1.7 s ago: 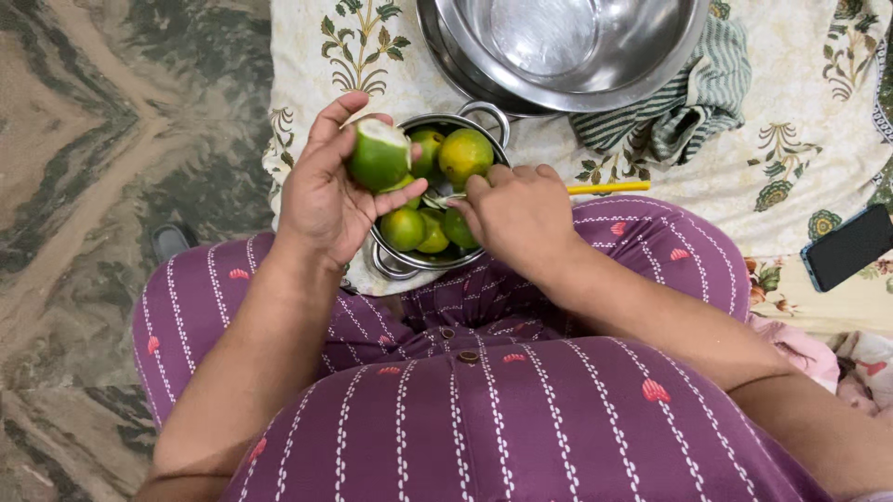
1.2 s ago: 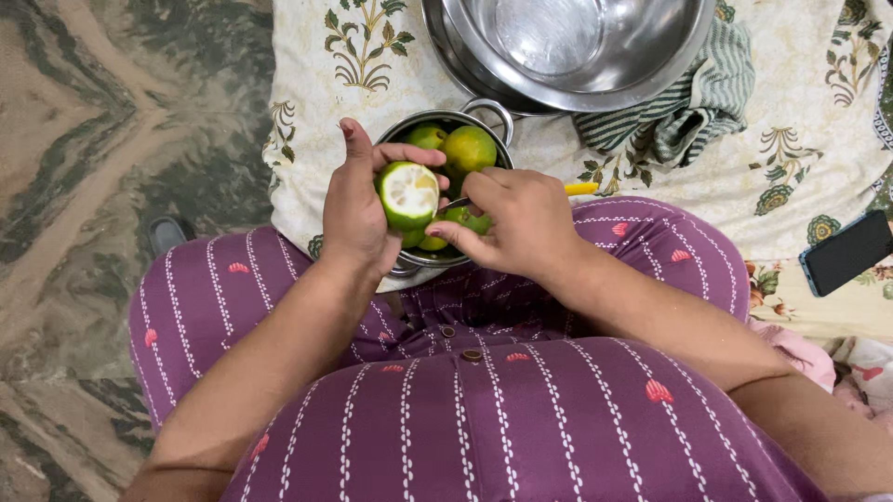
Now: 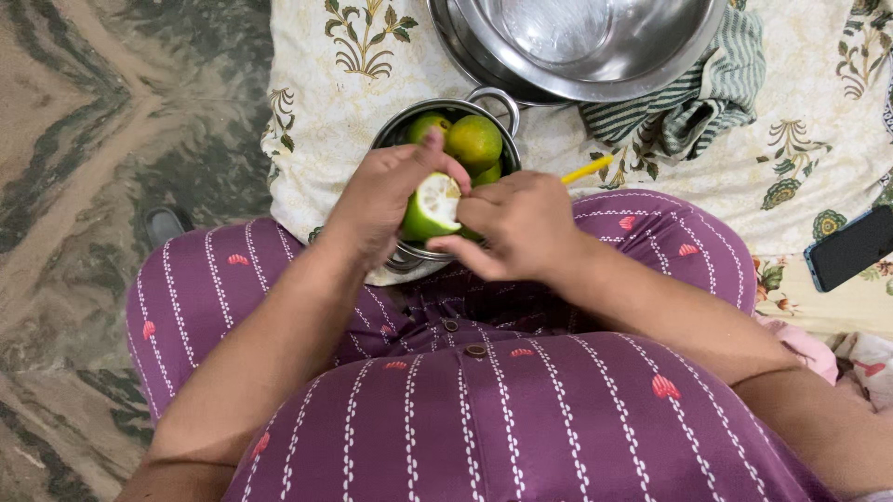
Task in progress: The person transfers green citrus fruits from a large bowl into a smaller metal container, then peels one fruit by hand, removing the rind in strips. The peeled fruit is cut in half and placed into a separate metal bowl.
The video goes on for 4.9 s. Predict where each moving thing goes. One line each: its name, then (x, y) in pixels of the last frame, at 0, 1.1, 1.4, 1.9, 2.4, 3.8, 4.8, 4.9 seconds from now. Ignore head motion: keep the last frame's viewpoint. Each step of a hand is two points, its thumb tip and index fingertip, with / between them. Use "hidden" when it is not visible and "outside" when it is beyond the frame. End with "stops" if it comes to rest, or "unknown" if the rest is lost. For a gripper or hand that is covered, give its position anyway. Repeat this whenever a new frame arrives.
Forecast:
green citrus fruit: (431, 206) (408, 164) (378, 139) (385, 164) (411, 184) (424, 206) (466, 227) (462, 230)
yellow-handled knife: (572, 177) (548, 193) (592, 170) (592, 152) (590, 168) (584, 171) (608, 216) (608, 219)
left hand: (419, 125)/(454, 183) (398, 122)/(409, 134) (295, 73)/(376, 92) (318, 92)/(390, 117) (396, 125)/(429, 151) (365, 128)/(442, 185) (381, 152)/(421, 161) (388, 156)/(431, 169)
right hand: (433, 247)/(473, 229) (429, 300)/(479, 273) (450, 217)/(475, 191) (499, 184)/(467, 155) (445, 222)/(496, 192) (432, 245)/(479, 236) (487, 205)/(471, 162) (491, 199)/(479, 164)

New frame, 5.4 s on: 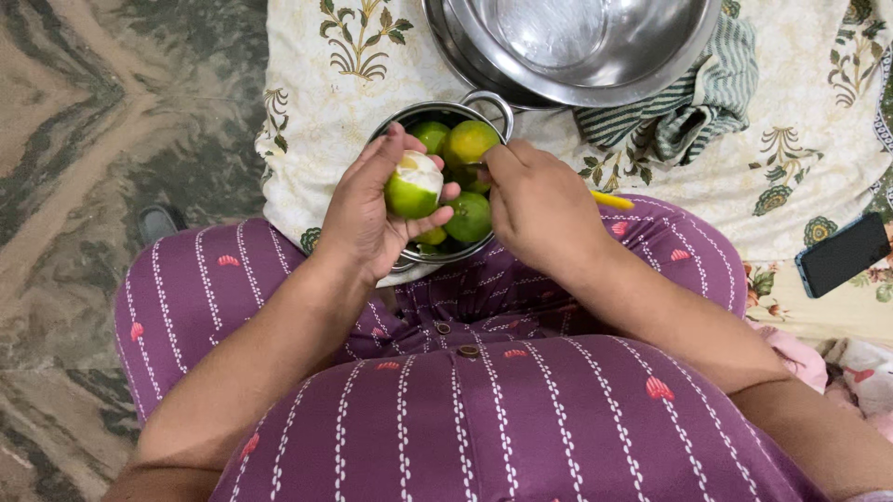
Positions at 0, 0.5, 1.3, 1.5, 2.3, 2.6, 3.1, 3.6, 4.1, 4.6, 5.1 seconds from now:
green citrus fruit: (413, 185) (427, 180) (423, 215) (425, 218) (435, 225) (432, 220) (420, 216) (385, 177) (414, 204) (431, 203) (376, 145)
yellow-handled knife: (604, 199) (586, 201) (571, 178) (569, 181) (573, 187) (584, 184) (595, 193) (600, 177) (569, 179) (570, 181) (519, 234)
left hand: (390, 132)/(417, 146) (395, 138)/(413, 142) (385, 139)/(446, 194) (382, 136)/(448, 197) (428, 147)/(451, 204) (422, 147)/(442, 200) (373, 122)/(433, 194) (313, 91)/(398, 138) (329, 112)/(433, 178) (423, 140)/(443, 184) (340, 97)/(382, 115)
right hand: (497, 188)/(493, 172) (441, 218)/(474, 185) (442, 260)/(479, 218) (436, 268)/(478, 225) (425, 267)/(475, 242) (426, 256)/(473, 248) (432, 279)/(471, 266) (441, 228)/(493, 203) (422, 247)/(462, 223) (425, 244)/(461, 219) (439, 311)/(459, 300)

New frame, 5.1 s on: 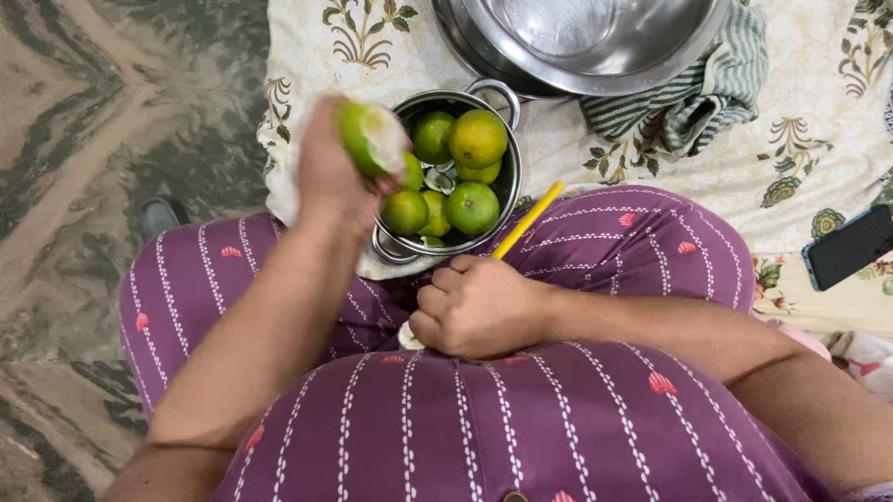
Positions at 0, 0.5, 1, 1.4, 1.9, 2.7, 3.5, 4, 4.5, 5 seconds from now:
green citrus fruit: (373, 139) (379, 140) (395, 193) (409, 199) (416, 206) (423, 206) (420, 208) (394, 146) (428, 177) (436, 201)
yellow-handled knife: (519, 230) (579, 191) (580, 176) (561, 193) (557, 208) (573, 181) (581, 189) (605, 189) (580, 169) (565, 171)
left hand: (335, 90)/(379, 109) (349, 109)/(381, 93) (318, 161)/(427, 166) (340, 188)/(441, 178) (358, 202)/(441, 183) (397, 145)/(436, 183) (372, 125)/(429, 180) (344, 98)/(395, 85) (425, 168)/(443, 148) (442, 165)/(457, 173)
right hand: (438, 308)/(458, 297) (476, 205)/(455, 160) (440, 220)/(474, 190) (424, 238)/(465, 199) (429, 238)/(462, 217) (419, 244)/(462, 222) (433, 274)/(457, 260) (445, 210)/(498, 188) (438, 226)/(475, 196) (440, 233)/(467, 206)

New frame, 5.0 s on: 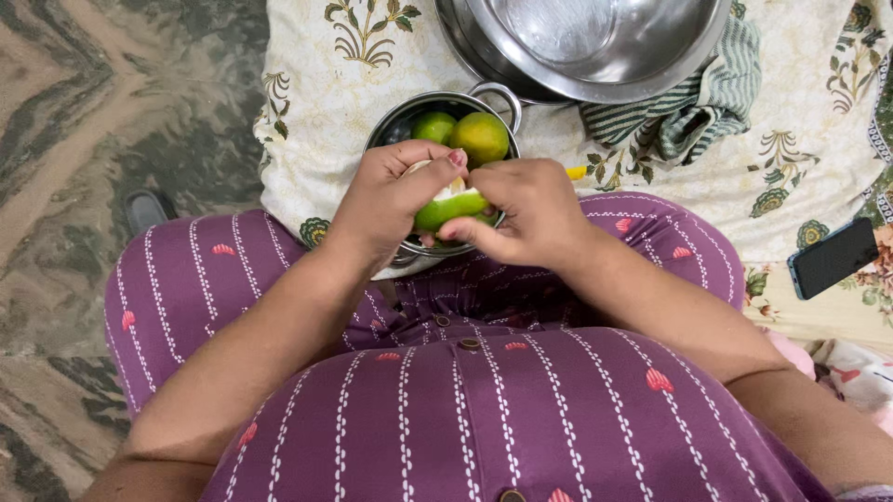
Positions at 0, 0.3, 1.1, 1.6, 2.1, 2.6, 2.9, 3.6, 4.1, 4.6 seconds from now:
green citrus fruit: (444, 198) (441, 196) (391, 121) (411, 181) (419, 197) (437, 218) (436, 217) (372, 100) (417, 178) (428, 212)
yellow-handled knife: (573, 173) (571, 184) (600, 195) (589, 175) (572, 187) (574, 188) (584, 193) (591, 194) (586, 188) (565, 190)
left hand: (452, 163)/(465, 171) (450, 167)/(459, 166) (386, 106)/(393, 73) (380, 111)/(432, 154) (382, 127)/(444, 177) (455, 158)/(454, 201) (450, 160)/(452, 192) (329, 71)/(363, 42) (408, 126)/(435, 151) (439, 158)/(445, 189)
right hand: (447, 230)/(475, 204) (444, 241)/(481, 229) (493, 206)/(464, 149) (491, 188)/(485, 173) (435, 242)/(477, 208) (426, 253)/(477, 233) (428, 251)/(474, 242) (453, 200)/(476, 185) (446, 208)/(487, 183) (426, 249)/(477, 217)

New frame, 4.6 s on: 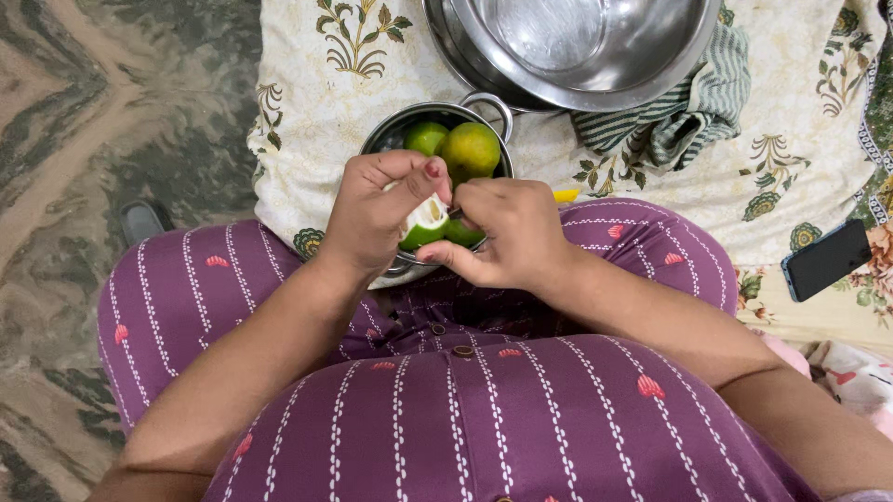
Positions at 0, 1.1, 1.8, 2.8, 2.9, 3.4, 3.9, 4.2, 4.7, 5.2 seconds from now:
green citrus fruit: (424, 220) (364, 119) (420, 202) (423, 221) (422, 219) (427, 219) (445, 219) (433, 221) (431, 231) (453, 169)
yellow-handled knife: (562, 195) (592, 192) (584, 179) (575, 179) (575, 180) (580, 188) (592, 206) (580, 206) (588, 208) (664, 204)
left hand: (434, 166)/(442, 196) (317, 73)/(361, 70) (433, 171)/(445, 183) (428, 179)/(438, 190) (426, 176)/(436, 189) (425, 170)/(437, 186) (454, 195)/(467, 191) (440, 196)/(447, 196) (433, 197)/(437, 202) (416, 113)/(454, 123)
right hand: (423, 257)/(474, 224) (439, 218)/(478, 201) (440, 236)/(488, 197) (424, 255)/(473, 240) (426, 252)/(476, 242) (434, 262)/(479, 254) (454, 234)/(481, 222) (433, 268)/(467, 232) (439, 283)/(480, 265) (508, 250)/(537, 221)

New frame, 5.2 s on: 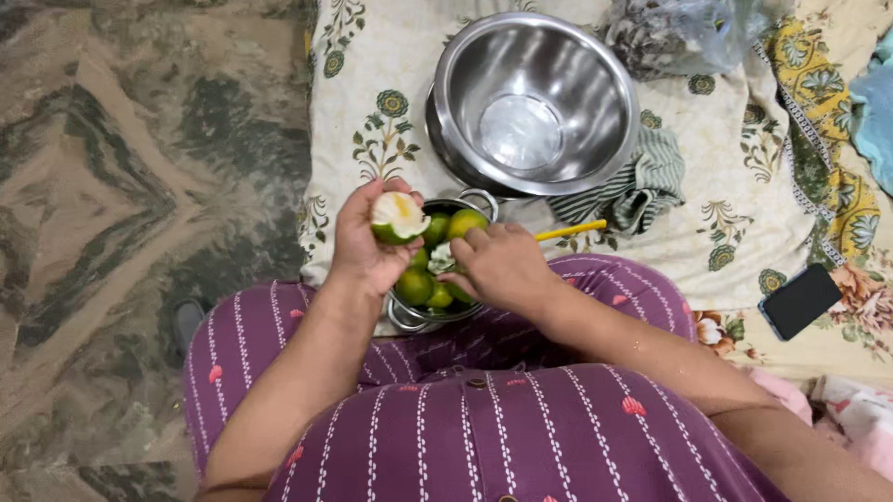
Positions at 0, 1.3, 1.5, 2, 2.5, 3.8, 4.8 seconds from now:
green citrus fruit: (398, 218) (402, 230) (400, 224) (413, 233) (416, 239) (384, 209) (406, 225)
yellow-handled knife: (555, 233) (509, 220) (511, 227) (513, 239) (506, 220) (538, 228) (504, 232)
left hand: (368, 180)/(396, 186) (382, 181)/(412, 212) (380, 179)/(405, 208) (406, 187)/(415, 221) (409, 193)/(420, 227) (346, 169)/(392, 188) (392, 195)/(416, 211)
right hand: (447, 278)/(468, 255) (399, 266)/(442, 241) (399, 258)/(440, 232) (406, 263)/(439, 245) (404, 272)/(444, 261) (447, 220)/(456, 219) (424, 241)/(445, 254)

